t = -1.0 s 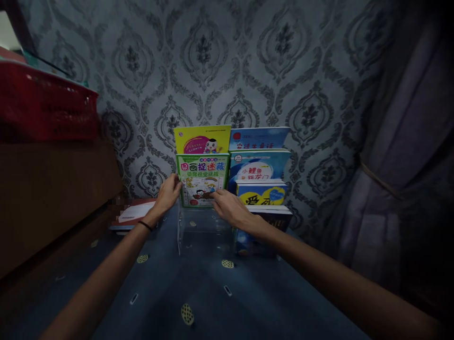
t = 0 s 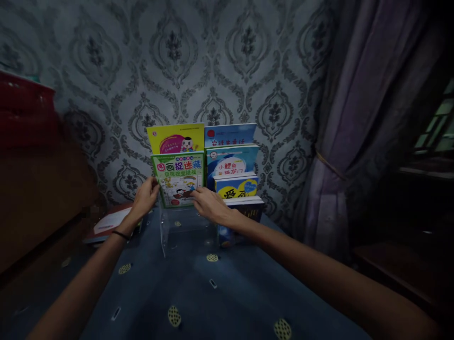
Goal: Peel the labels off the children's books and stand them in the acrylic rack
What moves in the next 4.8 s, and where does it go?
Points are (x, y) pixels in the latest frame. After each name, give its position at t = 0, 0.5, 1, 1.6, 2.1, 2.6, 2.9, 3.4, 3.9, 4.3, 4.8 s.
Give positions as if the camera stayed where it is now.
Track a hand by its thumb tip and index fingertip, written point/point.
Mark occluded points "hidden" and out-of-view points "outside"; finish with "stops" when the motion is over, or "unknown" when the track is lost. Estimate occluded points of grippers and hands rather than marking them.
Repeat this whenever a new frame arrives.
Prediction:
orange picture puzzle book: (112, 221) (112, 221) (112, 221) (113, 219) (116, 222) (116, 223) (114, 224) (112, 258) (137, 319) (140, 325) outside
left hand: (158, 186)/(158, 186) (158, 190)/(158, 190) (157, 192)/(159, 191) (133, 229)/(127, 219) (123, 241)/(124, 230) (112, 238)/(116, 238) (107, 230)/(108, 232) (118, 287)/(116, 290) (161, 330)/(169, 316) (120, 280)/(127, 273) (119, 334)/(120, 337)
right hand: (193, 201)/(190, 198) (194, 202)/(191, 201) (194, 205)/(192, 203) (182, 294)/(173, 289) (182, 297)/(173, 293) (182, 297)/(173, 294) (181, 297)/(173, 294) (181, 297)/(171, 295) (177, 295)/(170, 287) (175, 315)/(167, 301) outside/(130, 336)

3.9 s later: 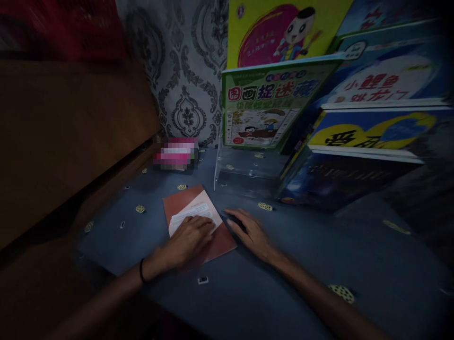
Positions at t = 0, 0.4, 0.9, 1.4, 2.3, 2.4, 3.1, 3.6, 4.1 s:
orange picture puzzle book: (196, 221) (197, 225) (216, 243) (216, 248) (234, 239) (232, 236) (222, 262) (226, 259) (225, 259)
left hand: (212, 235)/(218, 229) (181, 193)/(186, 191) (182, 223)/(182, 224) (184, 223)/(190, 215) (202, 236)/(201, 241) (202, 226)/(196, 237) (197, 234)/(198, 229) (211, 226)/(213, 215) (209, 226)/(212, 219)
right hand: (228, 220)/(221, 212) (223, 231)/(217, 220) (197, 239)/(189, 227) (236, 234)/(241, 214) (272, 219)/(258, 233) (279, 220)/(271, 235) (237, 258)/(248, 256) (242, 253)/(259, 263) (205, 241)/(207, 214)

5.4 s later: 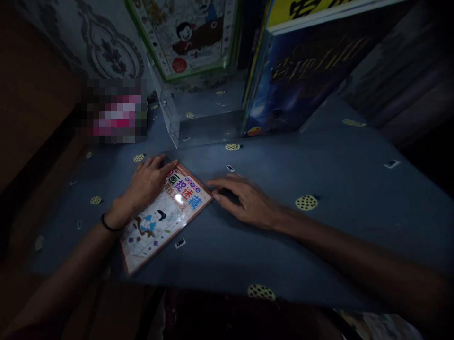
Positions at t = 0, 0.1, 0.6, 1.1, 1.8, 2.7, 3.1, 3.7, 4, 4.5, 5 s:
orange picture puzzle book: (162, 213) (160, 211) (161, 209) (167, 204) stops
left hand: (166, 173)/(177, 161) (166, 173)/(177, 160) (204, 210)/(206, 201) (208, 209)/(210, 204) (203, 205)/(205, 210) stops
right hand: (214, 193)/(203, 186) (214, 195)/(200, 188) (217, 194)/(202, 190) (219, 194)/(204, 194) (215, 201)/(214, 208) (214, 208)/(213, 213) (216, 204)/(208, 205) (215, 205)/(211, 207) (215, 206)/(210, 208) (216, 205)/(208, 204) (216, 206)/(213, 211)

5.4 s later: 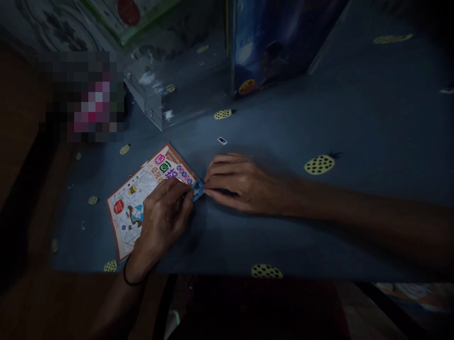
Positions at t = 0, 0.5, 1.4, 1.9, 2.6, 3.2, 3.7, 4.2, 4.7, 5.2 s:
orange picture puzzle book: (151, 196) (151, 197) (150, 197) (149, 197) (150, 198) (147, 201) (147, 204) (146, 204) (143, 203) (156, 208)
left hand: (191, 192)/(195, 197) (190, 192)/(195, 198) (190, 192)/(195, 198) (190, 193)/(196, 198) (189, 193)/(197, 193) (192, 196)/(200, 194) (194, 203)/(203, 184) (194, 211)/(205, 194) (168, 210)/(179, 196) (141, 193)/(143, 186)
right hand: (203, 191)/(203, 195) (203, 189)/(202, 196) (204, 191)/(199, 194) (203, 191)/(206, 199) (203, 191)/(202, 198) (210, 201)/(203, 194) (212, 200)/(207, 198) (213, 201)/(190, 187) (209, 208)/(185, 199) (200, 187)/(195, 171)

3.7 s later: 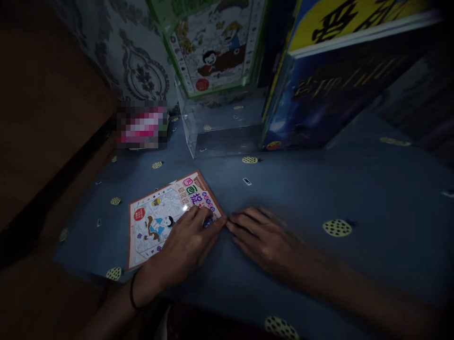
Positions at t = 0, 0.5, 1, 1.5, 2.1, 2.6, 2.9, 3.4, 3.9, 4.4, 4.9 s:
orange picture puzzle book: (172, 219) (171, 219) (169, 217) (174, 225) (184, 217) (185, 212) stops
left hand: (215, 231)/(227, 216) (212, 239)/(225, 226) (192, 230)/(204, 220) (165, 207)/(166, 200) (163, 217)/(165, 213) (210, 264)/(210, 237) (209, 264)/(213, 251) (208, 264)/(216, 257) (203, 261)/(211, 258) stops
right hand: (234, 233)/(227, 230) (237, 235)/(219, 215) (230, 240)/(210, 225) (222, 218)/(218, 201) (206, 178)/(203, 173) (203, 178)/(204, 173) (202, 178)/(204, 172) (207, 183)/(204, 174) (223, 224)/(210, 213) (231, 265)/(216, 259) (233, 266)/(218, 261)

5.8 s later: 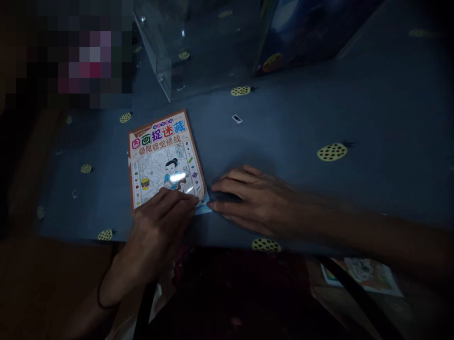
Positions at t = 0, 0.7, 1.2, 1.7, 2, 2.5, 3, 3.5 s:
orange picture puzzle book: (166, 162) (166, 162) (167, 162) (167, 162) (167, 163) (166, 167) (164, 170) (163, 172)
left hand: (192, 209)/(202, 205) (190, 211)/(201, 206) (191, 213)/(202, 206) (189, 213)/(202, 206) (191, 213)/(202, 206) (192, 214)/(201, 204) (190, 170)/(199, 153) (192, 139)/(192, 119)
right hand: (223, 210)/(212, 208) (225, 210)/(212, 207) (226, 212)/(210, 207) (226, 213)/(210, 208) (227, 214)/(206, 208) (223, 214)/(210, 213) (221, 219)/(211, 215) (224, 219)/(209, 215)

